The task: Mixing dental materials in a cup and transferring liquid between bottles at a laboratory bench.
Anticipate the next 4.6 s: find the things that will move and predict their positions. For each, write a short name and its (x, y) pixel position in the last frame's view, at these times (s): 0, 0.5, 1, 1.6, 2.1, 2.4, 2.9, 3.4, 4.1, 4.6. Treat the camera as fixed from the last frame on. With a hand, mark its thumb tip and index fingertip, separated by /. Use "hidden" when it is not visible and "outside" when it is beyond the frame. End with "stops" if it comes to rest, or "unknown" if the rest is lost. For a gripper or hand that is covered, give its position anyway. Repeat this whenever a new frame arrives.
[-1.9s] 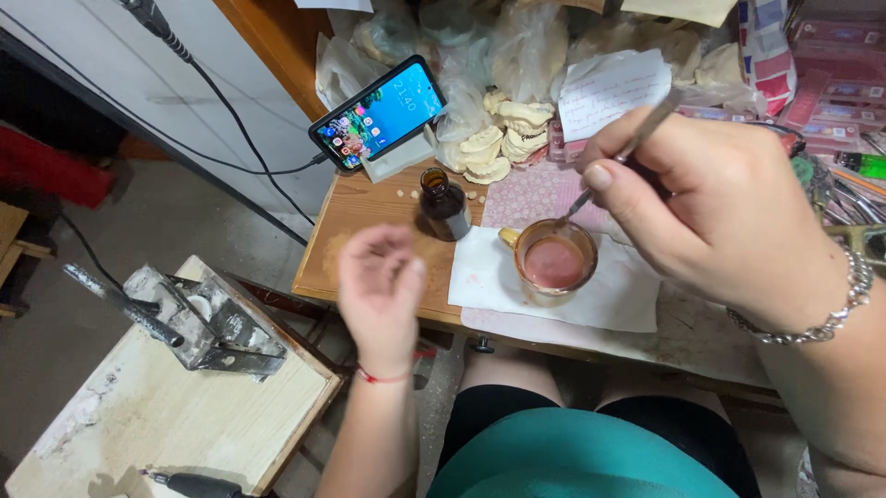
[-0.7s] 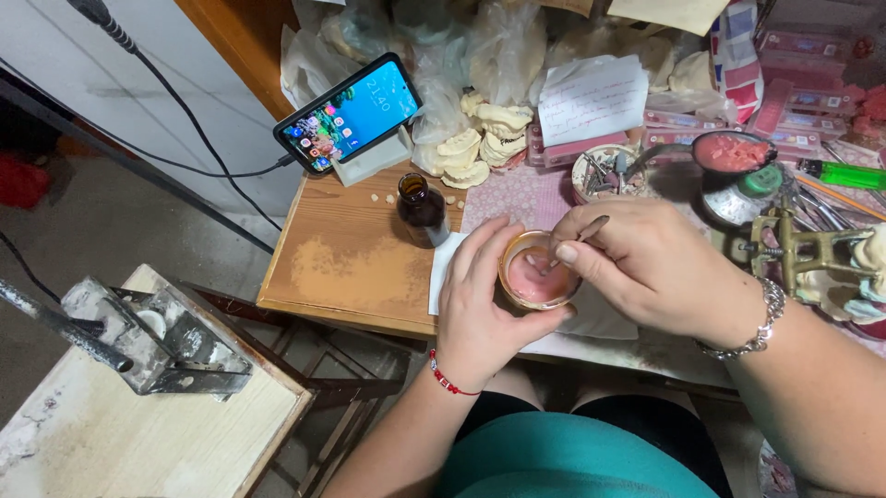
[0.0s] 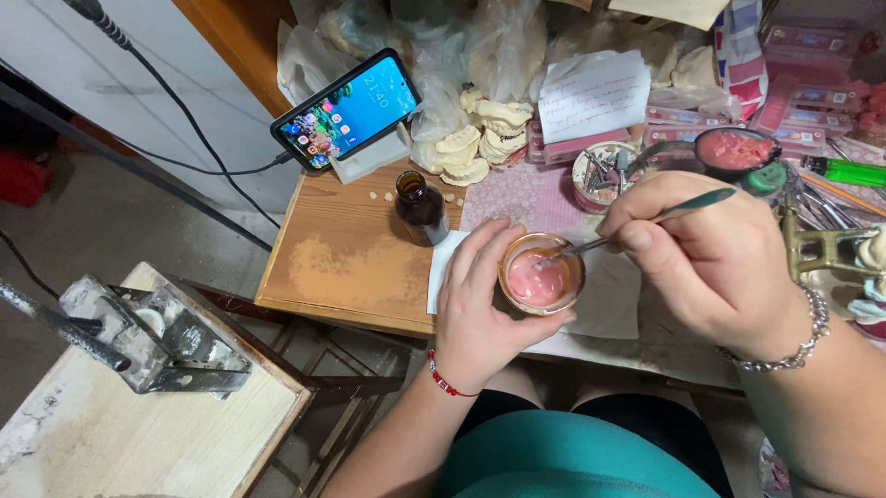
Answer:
metal dental spatula: (631, 231) (625, 224) (605, 236) (565, 255) (610, 244) (625, 235) (562, 247) (606, 230) (600, 217) (609, 182)
brown glass bottle: (421, 209) (421, 209) (421, 209) (421, 209) (421, 209) (421, 209) (421, 209) (421, 209) (417, 208) (441, 222)
left hand: (570, 314)/(518, 232) (569, 313)/(518, 230) (567, 315)/(517, 231) (560, 314)/(520, 232) (566, 316)/(518, 234) (568, 318)/(521, 233) (567, 314)/(518, 234) (567, 310)/(511, 225) (438, 243)/(395, 189) (469, 261)/(433, 187)
right hand: (631, 222)/(615, 230) (624, 218)/(607, 224) (607, 241)/(591, 233) (559, 261)/(564, 269) (609, 245)/(597, 252) (624, 237)/(610, 239) (549, 254)/(557, 241) (606, 234)/(600, 213) (600, 217)/(591, 216) (610, 171)/(603, 184)

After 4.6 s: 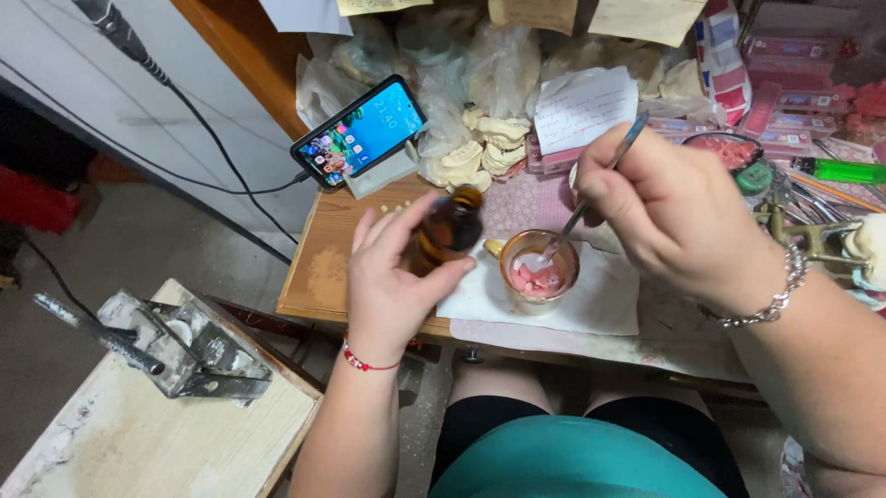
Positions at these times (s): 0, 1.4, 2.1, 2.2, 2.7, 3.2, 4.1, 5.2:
brown glass bottle: (447, 230) (491, 233) (495, 230) (495, 230) (498, 227) (499, 228) (499, 228) (434, 214)
left hand: (474, 265)/(439, 197) (465, 260)/(476, 200) (458, 256)/(479, 196) (459, 258)/(481, 194) (457, 255)/(483, 195) (462, 257)/(484, 193) (462, 257)/(484, 193) (452, 247)/(426, 194)
right hand: (596, 175)/(592, 188) (577, 181)/(581, 179) (573, 185)/(578, 183) (573, 184)/(578, 182) (571, 184)/(579, 183) (569, 183)/(581, 182) (569, 184)/(580, 183) (580, 175)/(586, 170)

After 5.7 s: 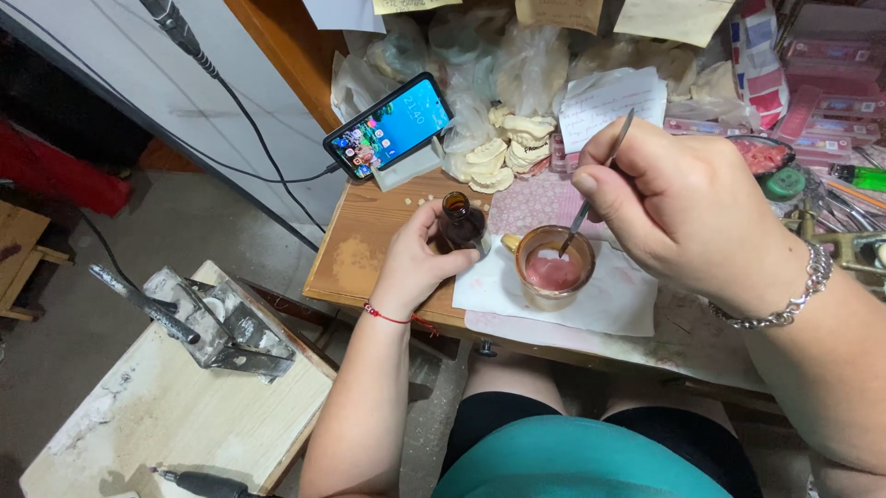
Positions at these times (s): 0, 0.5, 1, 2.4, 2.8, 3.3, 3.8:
small mixing cup with yellow handle: (554, 267) (554, 267) (559, 272) (584, 289) stops
metal dental spatula: (597, 183) (592, 188) (632, 215) (689, 279) (617, 266) (625, 266) (675, 265)
left hand: (475, 258)/(465, 213) (504, 291)/(456, 236) (595, 303)/(531, 237) (597, 336)/(571, 247) (607, 335)/(569, 250) (616, 327)/(578, 250) (607, 327)/(573, 246)
right hand: (588, 177)/(591, 173) (584, 180)/(587, 179) (636, 202)/(625, 203) (691, 295)/(664, 275) (635, 281)/(617, 277) (625, 271)/(614, 274) (680, 265)/(658, 268)

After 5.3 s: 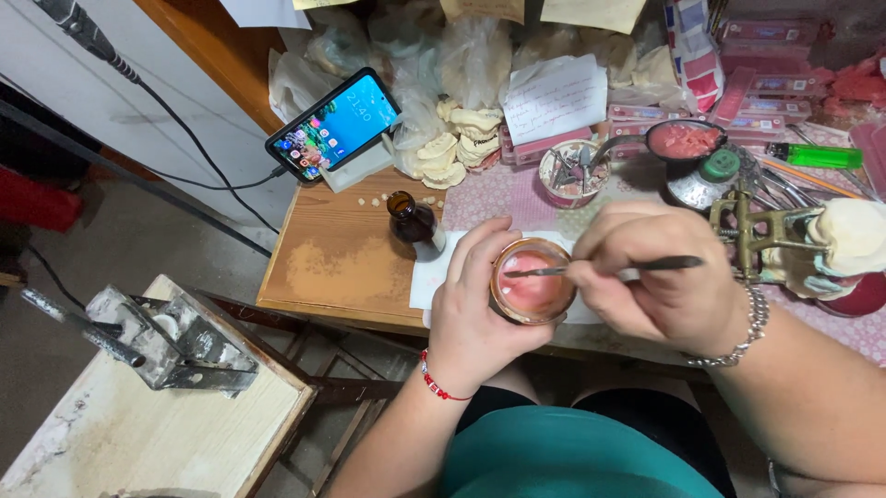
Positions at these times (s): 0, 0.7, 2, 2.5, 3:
small mixing cup with yellow handle: (532, 282) (532, 282) (522, 270) (538, 316) (508, 286)
metal dental spatula: (602, 268) (568, 248) (580, 268) (615, 254) (617, 299)
left hand: (543, 323)/(518, 237) (554, 317)/(525, 236) (550, 308)/(498, 230) (543, 366)/(537, 266) (540, 334)/(480, 250)
right hand: (568, 274)/(600, 286) (550, 245)/(567, 237) (577, 270)/(571, 263) (619, 259)/(595, 262) (611, 293)/(593, 292)

